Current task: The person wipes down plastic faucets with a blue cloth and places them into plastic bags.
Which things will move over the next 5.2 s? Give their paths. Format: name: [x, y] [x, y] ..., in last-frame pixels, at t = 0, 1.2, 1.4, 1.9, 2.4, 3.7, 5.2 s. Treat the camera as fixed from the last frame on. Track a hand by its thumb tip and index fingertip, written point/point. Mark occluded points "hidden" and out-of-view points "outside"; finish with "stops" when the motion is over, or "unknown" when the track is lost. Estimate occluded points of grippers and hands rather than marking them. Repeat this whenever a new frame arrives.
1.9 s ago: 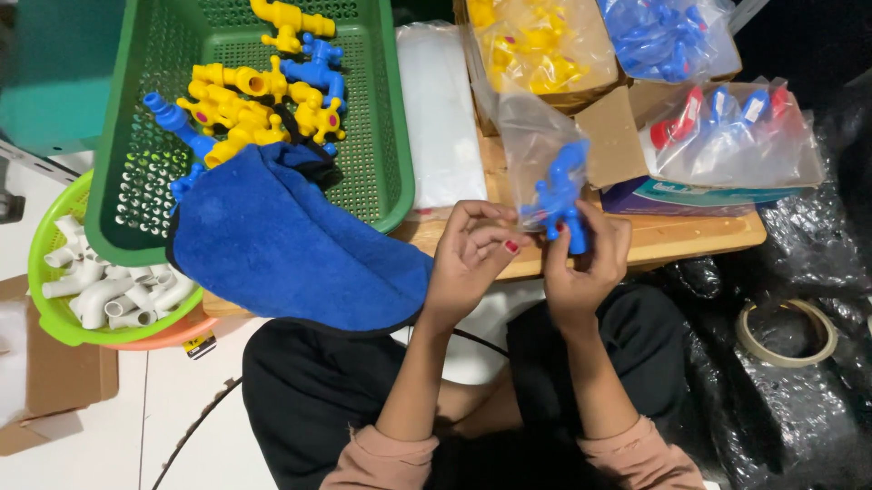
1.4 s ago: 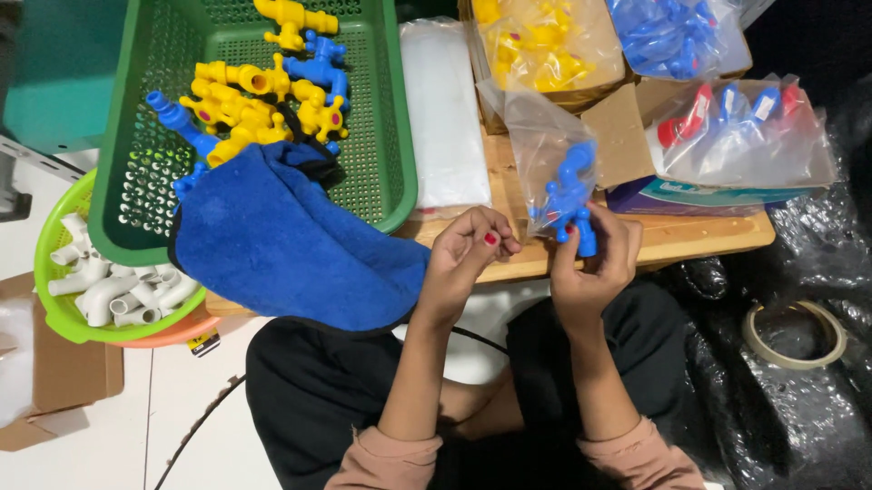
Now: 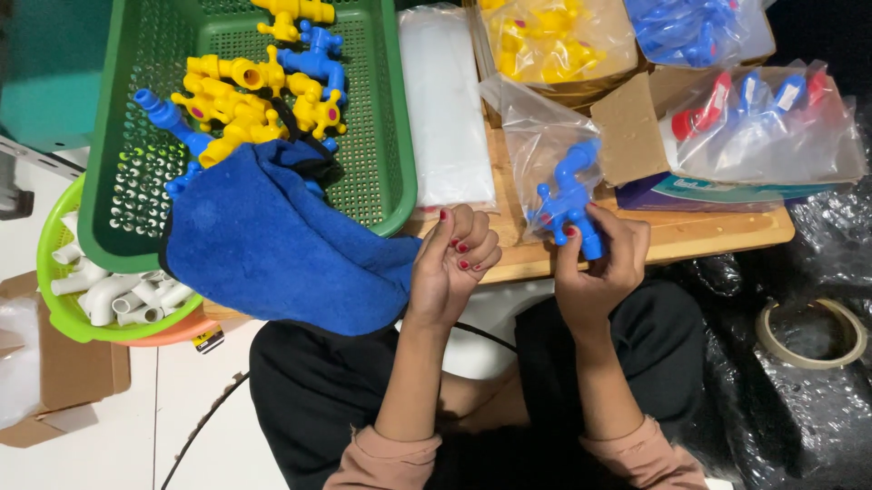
blue plastic faucet: [571, 199] [568, 217] [567, 219] [525, 221] [538, 211] [549, 217] [499, 202]
clear plastic bag: [548, 154] [551, 174] [550, 175] [525, 169] [536, 171] [553, 189] [494, 195]
left hand: [446, 209]/[450, 243] [414, 207]/[465, 237] [423, 211]/[478, 230] [509, 237]/[473, 177] [524, 241]/[476, 184] [521, 267]/[482, 224] [491, 244]/[438, 171]
right hand: [572, 224]/[586, 209] [577, 240]/[588, 238] [577, 241]/[588, 239] [531, 255]/[543, 250] [538, 238]/[552, 238] [544, 243]/[559, 247] [543, 261]/[539, 260]

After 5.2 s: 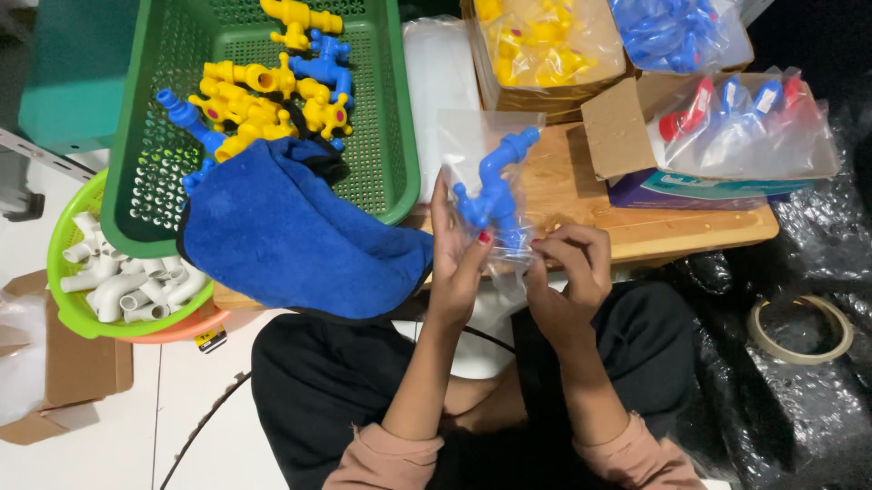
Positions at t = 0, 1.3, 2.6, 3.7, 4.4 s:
blue plastic faucet: [496, 195] [485, 199] [543, 263] [504, 240] [505, 228]
clear plastic bag: [490, 188] [485, 201] [552, 234] [500, 264] [507, 257]
left hand: [488, 233]/[438, 167] [474, 214]/[428, 170] [531, 245]/[505, 216] [486, 309]/[486, 296] [479, 290]/[492, 270]
right hand: [537, 250]/[533, 249] [546, 251]/[539, 234] [619, 190]/[617, 189] [504, 317]/[500, 300] [544, 274]/[528, 264]

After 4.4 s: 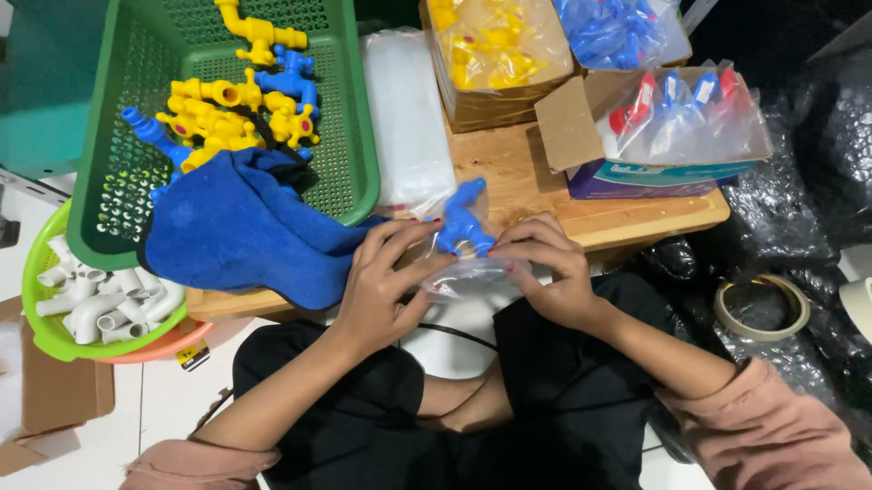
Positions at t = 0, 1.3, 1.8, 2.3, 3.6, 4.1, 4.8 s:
blue plastic faucet: [463, 222] [487, 220] [561, 29] outside outside [602, 2] outside
clear plastic bag: [467, 249] [478, 225] [559, 44] outside outside outside outside
left hand: [441, 282]/[453, 263] [465, 252]/[450, 218] [570, 2]/[529, 8] outside outside outside outside
right hand: [503, 263]/[489, 256] [500, 179]/[506, 200] [675, 79]/[635, 74] [631, 33]/outside [598, 17]/outside [596, 19]/outside [602, 12]/outside

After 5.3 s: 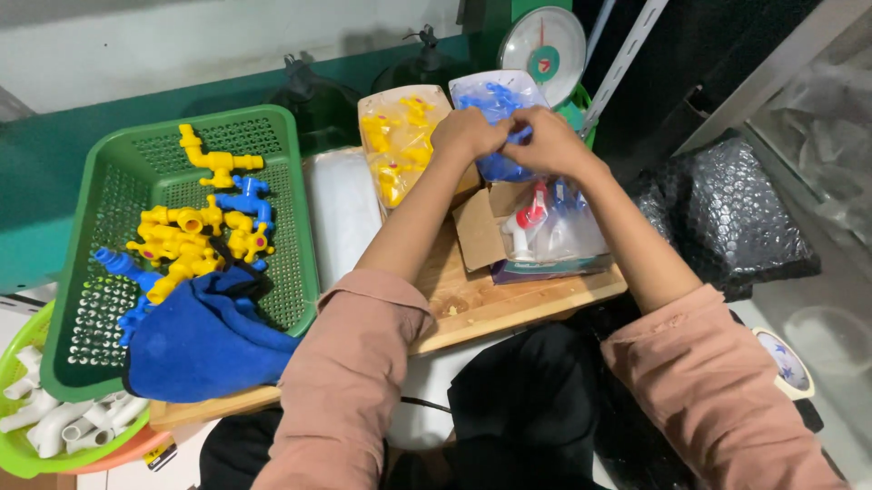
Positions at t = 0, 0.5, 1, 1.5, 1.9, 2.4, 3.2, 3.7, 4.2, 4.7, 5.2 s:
blue cloth: [204, 343] [204, 343] [204, 343] [204, 343] [204, 343] [204, 343] [403, 292] [437, 274] [364, 266] [247, 348] [248, 344]
white faucet with blue handle: hidden hidden hidden hidden hidden hidden hidden hidden [236, 316] [87, 466] [403, 387]
white plastic nut: hidden hidden hidden hidden hidden hidden hidden hidden hidden [101, 443] [425, 373]
left hand: [508, 123]/[476, 126] [488, 133]/[469, 124] [481, 137]/[480, 131] [491, 163]/[489, 146] [503, 194]/[499, 150] [356, 159]/[355, 144] [165, 346]/[173, 324] [227, 334]/[227, 322] [225, 329]/[220, 311] [77, 485]/[76, 432] [404, 391]/[412, 370]
right hand: [505, 147]/[506, 131] [492, 136]/[490, 128] [499, 138]/[496, 131] [497, 139]/[498, 130] [498, 154]/[482, 139] [359, 156]/[345, 141] [454, 256]/[457, 279] [475, 254]/[470, 235] [403, 235]/[399, 228] [263, 311]/[251, 294] [412, 391]/[407, 364]

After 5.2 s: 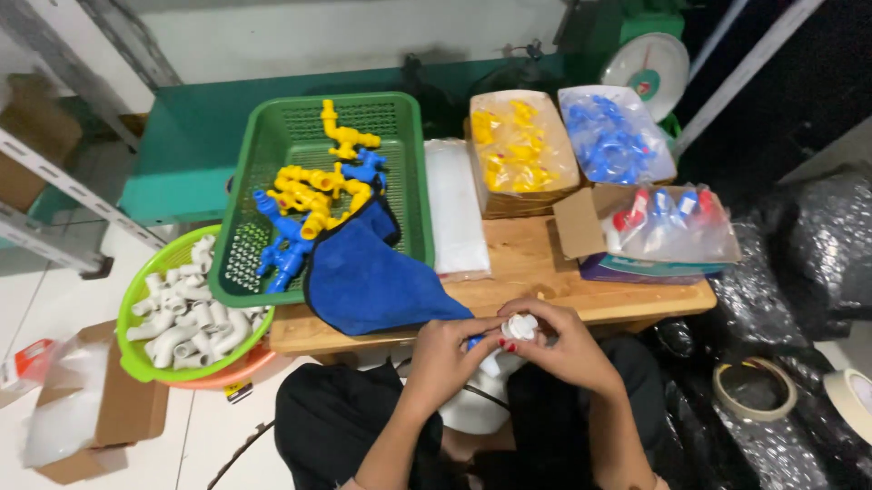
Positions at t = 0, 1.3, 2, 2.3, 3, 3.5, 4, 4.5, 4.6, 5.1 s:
blue cloth: [371, 276] [360, 280] [342, 285] stops
white faucet with blue handle: [499, 336] [510, 290] [509, 274] [508, 264] [493, 269] [494, 268] [494, 273] [486, 270] [486, 271] [499, 284]
white plastic nut: [520, 327] [540, 274] [539, 267] [538, 263] [529, 266] [525, 266] [525, 276] [524, 267] [522, 273] [524, 297]
left hand: [503, 338]/[508, 322] [390, 324]/[387, 351] [490, 353]/[483, 334] [538, 281]/[504, 221] [520, 279]/[495, 246] [516, 273]/[497, 245] [516, 279]/[502, 255] [500, 264]/[488, 260] [496, 256]/[488, 256] [508, 272]/[515, 245]
right hand: [506, 341]/[502, 318] [542, 264]/[532, 273] [542, 261]/[535, 264] [544, 260]/[529, 258] [531, 269]/[520, 258] [531, 255]/[523, 261] [534, 263]/[523, 275] [513, 252]/[513, 280] [514, 257]/[514, 287] [511, 283]/[521, 303]

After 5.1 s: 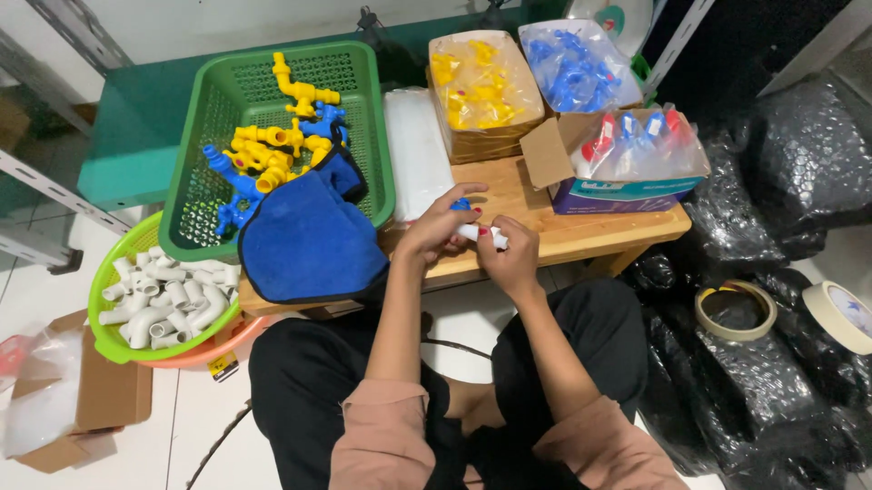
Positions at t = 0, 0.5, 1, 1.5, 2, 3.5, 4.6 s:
white faucet with blue handle: [471, 227] [458, 212] [452, 213] [452, 213] [449, 212] stops
white plastic nut: [497, 238] [492, 218] [485, 217] [486, 216] [487, 213] [488, 210] [503, 210]
left hand: [479, 213]/[486, 187] [472, 202]/[465, 177] [461, 204]/[455, 181] [459, 202]/[454, 181] [453, 202]/[447, 181] [454, 204]/[447, 182] [451, 203]/[441, 180]
right hand: [483, 223]/[495, 245] [489, 213]/[484, 207] [488, 205]/[472, 214] [492, 210]/[477, 207] [479, 232]/[484, 195] [488, 229]/[496, 172] [492, 214]/[508, 216]

